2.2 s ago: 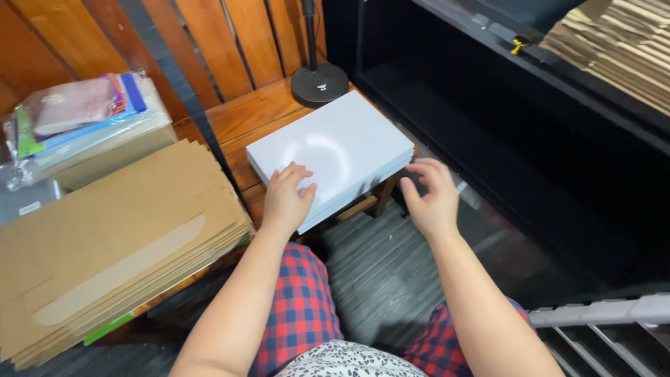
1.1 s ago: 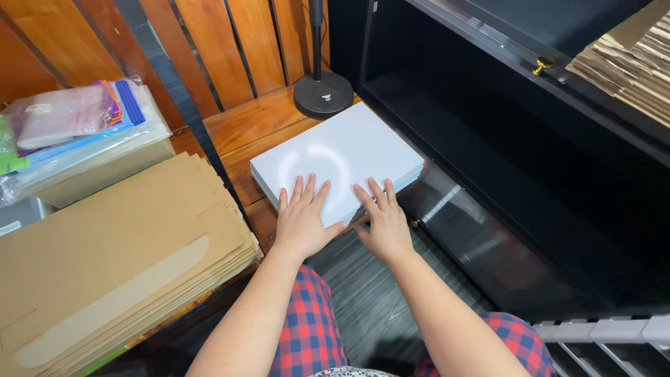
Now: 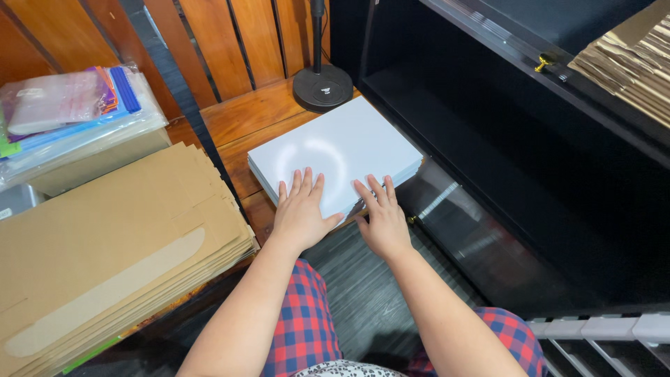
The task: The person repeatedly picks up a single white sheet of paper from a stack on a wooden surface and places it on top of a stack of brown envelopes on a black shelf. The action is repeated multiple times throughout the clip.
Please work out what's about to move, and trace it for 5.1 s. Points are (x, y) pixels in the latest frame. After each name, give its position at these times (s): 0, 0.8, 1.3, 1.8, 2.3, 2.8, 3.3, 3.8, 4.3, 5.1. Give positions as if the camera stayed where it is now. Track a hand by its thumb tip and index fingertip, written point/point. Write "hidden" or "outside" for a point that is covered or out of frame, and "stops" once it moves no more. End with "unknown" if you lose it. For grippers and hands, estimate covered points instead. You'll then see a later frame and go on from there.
left hand: (341, 214)/(321, 177) (340, 205)/(322, 180) (261, 164)/(254, 148) (264, 158)/(256, 148) (264, 144)/(255, 147) (250, 151)/(243, 153) (253, 146)/(248, 150) (257, 125)/(247, 136) (295, 176)/(295, 180) (293, 189)/(306, 196)
right hand: (357, 219)/(355, 184) (359, 220)/(357, 185) (358, 221)/(356, 186) (357, 222)/(357, 186) (356, 223)/(357, 185) (356, 223)/(357, 185) (356, 224)/(357, 186) (357, 223)/(357, 185) (353, 224)/(357, 185) (317, 199)/(321, 202)

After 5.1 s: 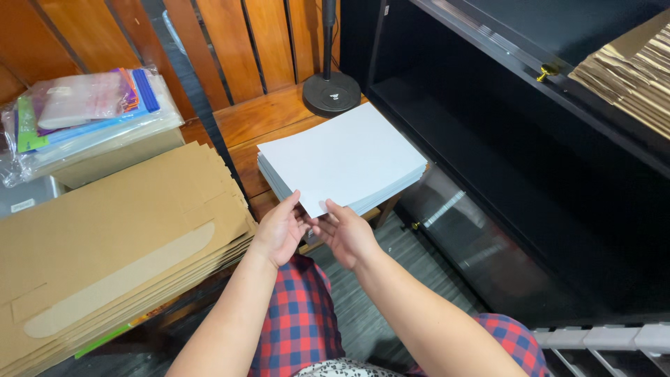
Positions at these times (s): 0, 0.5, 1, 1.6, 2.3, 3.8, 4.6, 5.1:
white sheet of paper: (342, 156) (343, 160) (356, 170) (377, 170) (374, 163) (400, 106) outside outside
left hand: (302, 189)/(314, 196) (298, 190)/(308, 192) (298, 193)/(303, 194) (316, 195)/(309, 190) (328, 201)/(321, 191) (342, 159)/(326, 120) (638, 1)/outside outside
right hand: (325, 199)/(328, 203) (323, 208)/(334, 201) (359, 226)/(364, 217) (414, 213)/(419, 198) (418, 208)/(426, 194) (454, 167)/(463, 140) outside outside

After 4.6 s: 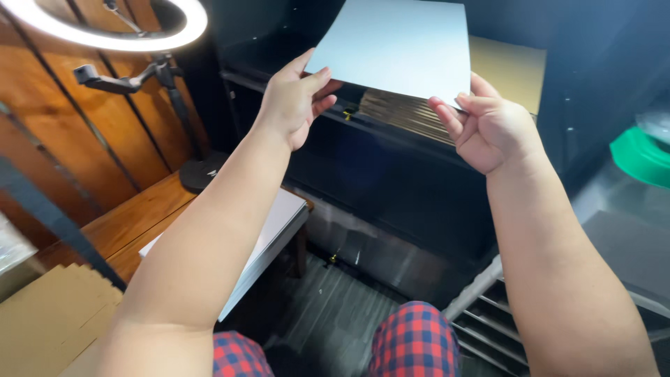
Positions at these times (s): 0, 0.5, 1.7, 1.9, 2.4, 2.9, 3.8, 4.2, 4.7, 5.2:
white sheet of paper: (398, 46) (474, 52) (470, 65) stops
left hand: (328, 71)/(313, 52) (409, 56)/(400, 41) (414, 81)/(395, 70) (413, 80)/(393, 70) (410, 78)/(387, 68) (412, 80)/(389, 63) (405, 80)/(392, 64) (401, 80)/(393, 65) (393, 78)/(394, 66) (391, 77)/(396, 68)
right hand: (457, 98)/(451, 69) (523, 96)/(525, 71) (508, 104)/(528, 92) (511, 99)/(530, 89) (509, 98)/(527, 88) (510, 111)/(533, 97) (513, 112)/(528, 100) (514, 113)/(529, 102) stops

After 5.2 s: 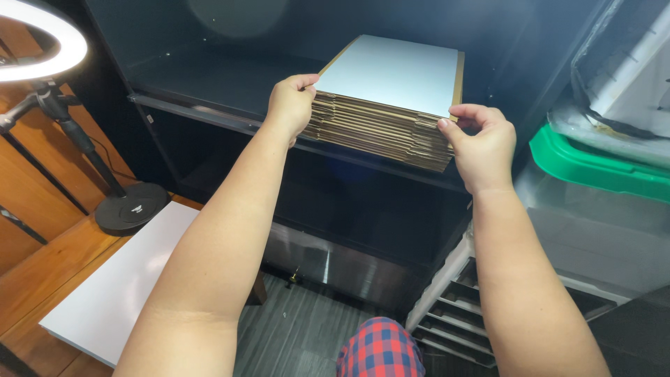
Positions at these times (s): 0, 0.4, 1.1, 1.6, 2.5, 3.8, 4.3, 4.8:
left hand: (314, 88)/(319, 79) (312, 88)/(319, 78) (309, 91)/(311, 72) (150, 277)/(146, 264) (125, 337)/(121, 321) (57, 327)/(42, 319) (42, 324)/(41, 315) (36, 321)/(33, 326)
right hand: (443, 121)/(454, 110) (444, 122)/(454, 111) (453, 116)/(460, 109) (330, 184)/(334, 180) (198, 328)/(186, 300) stops

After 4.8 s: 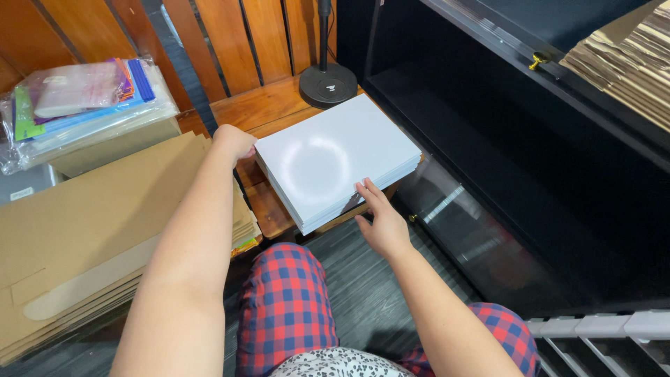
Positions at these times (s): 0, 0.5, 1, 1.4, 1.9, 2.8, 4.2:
left hand: (250, 145)/(247, 147) (266, 150)/(267, 155) (300, 197)/(293, 184) (298, 199)/(293, 186) (296, 199)/(289, 187) (307, 198)/(296, 190) (261, 138)/(264, 132)
right hand: (358, 220)/(358, 186) (356, 220)/(356, 185) (316, 215)/(315, 200) (317, 207)/(317, 196) (321, 199)/(330, 188) (315, 190)/(319, 197) (335, 206)/(335, 210)

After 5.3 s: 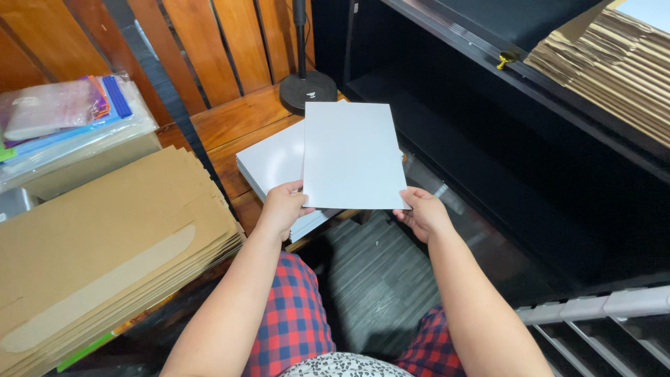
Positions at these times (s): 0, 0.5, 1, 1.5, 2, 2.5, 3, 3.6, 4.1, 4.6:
white sheet of paper: (352, 153) (354, 148) (361, 116) (443, 34) outside outside outside outside outside outside
left hand: (306, 196)/(302, 184) (321, 190)/(307, 171) (316, 167)/(299, 133) (364, 108)/(350, 50) (558, 17)/outside outside outside (635, 29)/(623, 8) (639, 20)/(627, 11) (633, 21)/(625, 14)
right hand: (400, 191)/(399, 189) (402, 193)/(403, 182) (416, 169)/(421, 149) (522, 122)/(528, 83) outside outside outside outside outside outside

